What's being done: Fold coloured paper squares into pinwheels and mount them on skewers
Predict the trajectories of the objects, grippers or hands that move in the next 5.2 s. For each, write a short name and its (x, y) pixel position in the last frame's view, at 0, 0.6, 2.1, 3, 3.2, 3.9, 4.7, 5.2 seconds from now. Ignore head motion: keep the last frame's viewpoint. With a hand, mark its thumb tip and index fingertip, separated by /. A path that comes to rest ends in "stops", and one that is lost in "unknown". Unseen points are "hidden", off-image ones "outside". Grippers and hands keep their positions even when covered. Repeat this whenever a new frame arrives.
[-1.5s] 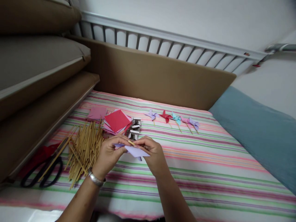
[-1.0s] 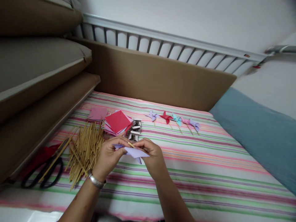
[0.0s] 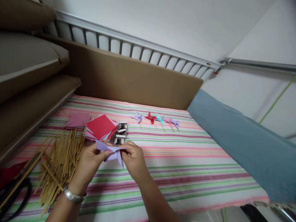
lavender paper pinwheel on skewer: (112, 151) (112, 150) hidden (143, 118) stops
red paper square / pinwheel: (101, 126) (101, 126) (101, 126) (101, 126) (101, 126) (99, 128) (101, 130) (105, 139)
left hand: (113, 150)/(112, 147) (112, 149)/(110, 146) (106, 142)/(105, 136) (81, 136)/(80, 131) (31, 136)/(29, 133) (34, 138)/(33, 136) (90, 137)/(100, 139) (105, 139)/(105, 134)

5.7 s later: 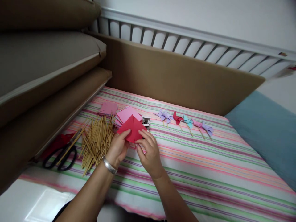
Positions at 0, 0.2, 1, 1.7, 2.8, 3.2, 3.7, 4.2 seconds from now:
red paper square / pinwheel: (132, 129) (132, 130) (142, 134) (144, 138) (139, 133) (141, 135) (142, 135) (143, 139)
left hand: (132, 129)/(132, 126) (134, 130)/(133, 128) (146, 139)/(146, 133) (144, 140)/(143, 134) (139, 137)/(136, 139) (141, 138)/(137, 141) (143, 138)/(141, 141) (141, 142)/(139, 143)
right hand: (139, 144)/(135, 143) (138, 143)/(136, 143) (144, 138)/(144, 140) (145, 137)/(151, 126) (141, 142)/(140, 142) (142, 142)/(141, 143) (144, 140)/(143, 142) (149, 138)/(155, 125)

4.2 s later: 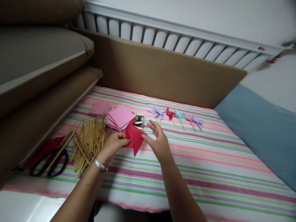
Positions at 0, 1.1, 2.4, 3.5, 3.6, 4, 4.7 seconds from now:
red paper square / pinwheel: (135, 137) (139, 138) (133, 134) (125, 135) (127, 136) (131, 139) (133, 141)
left hand: (133, 140)/(131, 141) (139, 137)/(137, 137) (133, 134)/(131, 133) (127, 134)/(125, 134) (129, 136)/(128, 135) (134, 139)/(133, 137) (135, 141)/(134, 139)
right hand: (141, 135)/(147, 122) (143, 134)/(146, 123) (138, 137)/(137, 136) (134, 142)/(131, 142) (133, 141)/(131, 141) (135, 140)/(133, 141) (135, 141)/(135, 141)

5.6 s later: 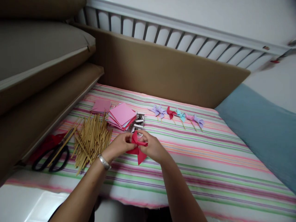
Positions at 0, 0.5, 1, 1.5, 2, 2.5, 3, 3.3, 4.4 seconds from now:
red paper square / pinwheel: (138, 147) (138, 135) (126, 131) (122, 131) (131, 134) (131, 135) (132, 136) (131, 134) (82, 120)
left hand: (138, 145)/(137, 140) (140, 136)/(141, 132) (128, 129)/(127, 127) (124, 129)/(123, 126) (135, 136)/(135, 133) (135, 137)/(135, 134) (135, 137)/(135, 135) (132, 136)/(132, 134) (82, 121)/(82, 118)
right hand: (141, 146)/(135, 132) (141, 134)/(146, 124) (140, 133)/(140, 125) (133, 140)/(129, 139) (135, 137)/(135, 138) (136, 138)/(135, 139) (136, 138)/(136, 138) (141, 131)/(144, 126) (141, 130)/(138, 130)

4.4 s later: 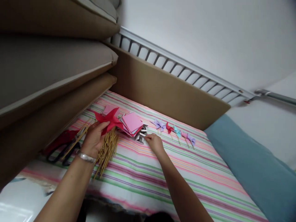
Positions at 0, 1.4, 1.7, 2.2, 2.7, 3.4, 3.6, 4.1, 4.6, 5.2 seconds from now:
red paper square / pinwheel: (110, 121) (121, 129) (120, 128) (123, 130) (125, 131) (130, 133) (131, 133) (133, 135) (138, 137) (139, 138)
small metal pin: hidden hidden hidden (137, 159) (137, 159) (138, 156) (138, 156) (147, 144) (139, 142) (141, 141)
left hand: (110, 122)/(109, 119) (122, 129)/(122, 126) (122, 129)/(121, 127) (125, 131)/(125, 128) (127, 131)/(126, 129) (132, 133)/(130, 130) (133, 134)/(131, 131) (135, 135)/(133, 132) (141, 138)/(140, 134) (143, 139)/(143, 135)
right hand: (147, 139)/(144, 138) (139, 140)/(140, 138) (142, 138)/(144, 140) (141, 154)/(138, 155) (139, 159)/(135, 159) (142, 158)/(138, 157) (139, 157)/(135, 156) (148, 145)/(146, 144) (142, 142)/(140, 141) (143, 141)/(142, 141)

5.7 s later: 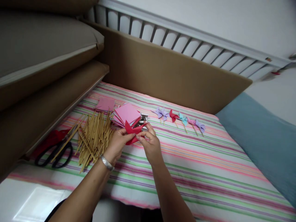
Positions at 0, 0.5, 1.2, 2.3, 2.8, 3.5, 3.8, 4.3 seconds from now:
red paper square / pinwheel: (134, 133) (135, 133) (137, 135) (130, 132) (121, 171) (82, 139) (116, 140) (151, 143)
wooden skewer: hidden hidden hidden hidden hidden (86, 111) (128, 122) (151, 129)
left hand: (137, 134)/(138, 129) (139, 135)/(139, 131) (140, 136)/(140, 132) (134, 131)/(133, 127) (116, 179)/(121, 170) (82, 140)/(81, 139) (116, 140)/(117, 139) (150, 142)/(151, 143)
right hand: (138, 136)/(136, 136) (138, 137)/(139, 137) (140, 136)/(141, 136) (147, 133)/(150, 126) unknown

